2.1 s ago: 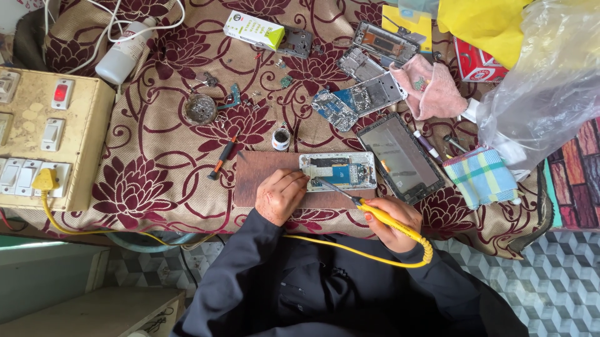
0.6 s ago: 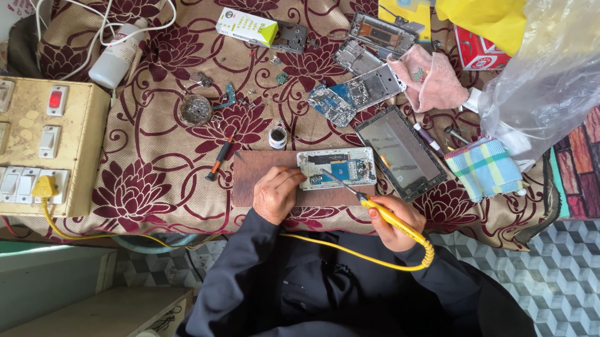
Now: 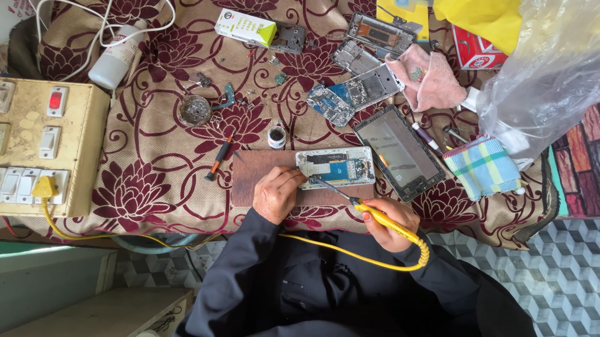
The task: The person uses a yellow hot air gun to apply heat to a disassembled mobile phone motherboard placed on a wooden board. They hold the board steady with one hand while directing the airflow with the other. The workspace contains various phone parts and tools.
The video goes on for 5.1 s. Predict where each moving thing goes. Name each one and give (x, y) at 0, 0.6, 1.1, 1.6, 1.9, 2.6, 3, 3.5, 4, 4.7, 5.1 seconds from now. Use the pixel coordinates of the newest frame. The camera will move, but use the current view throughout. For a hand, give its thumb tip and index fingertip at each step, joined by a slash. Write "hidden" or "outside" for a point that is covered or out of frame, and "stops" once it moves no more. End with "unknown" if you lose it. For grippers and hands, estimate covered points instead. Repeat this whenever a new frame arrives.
left hand: (292, 185)/(303, 176) (293, 184)/(304, 175) (293, 181)/(302, 174) (285, 176)/(297, 167) (286, 172)/(296, 169) (282, 179)/(294, 170) stops

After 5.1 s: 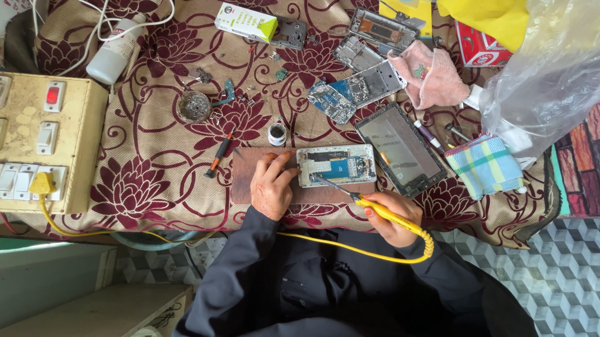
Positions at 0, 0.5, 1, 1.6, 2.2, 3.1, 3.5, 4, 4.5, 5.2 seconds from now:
black and orange screwdriver: (222, 150) (222, 150) (222, 150) (222, 150) (222, 150) (222, 150) (222, 150) (222, 150) (226, 154) (280, 177)
left hand: (283, 181)/(296, 169) (285, 175)/(295, 171) (286, 172)/(295, 172) (287, 173)/(295, 173) (287, 174)/(296, 173) (287, 174)/(296, 172) (299, 188)/(303, 174) (313, 196)/(305, 182) (218, 175)/(213, 158) (264, 180)/(262, 170)

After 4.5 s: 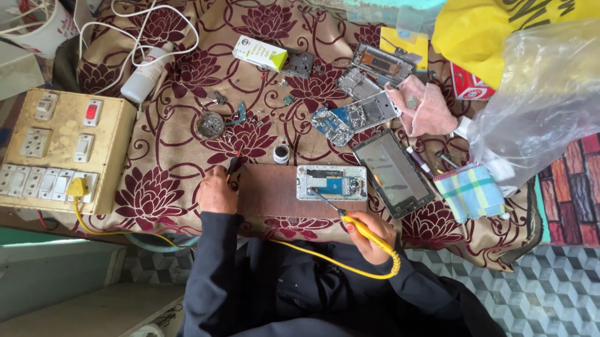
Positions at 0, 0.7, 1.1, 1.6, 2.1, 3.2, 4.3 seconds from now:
yellow soldering iron: (358, 226) (357, 224) (358, 224) (365, 220) stops
black and orange screwdriver: (232, 166) (279, 189) stops
left hand: (224, 184)/(221, 168) (265, 191)/(264, 181) (266, 196)/(268, 190) stops
right hand: (349, 223)/(354, 213) (347, 222)/(353, 212) (348, 221)/(354, 211) (355, 217)/(360, 208) (351, 213)/(356, 203) (353, 217)/(357, 207) (357, 214)/(359, 205)

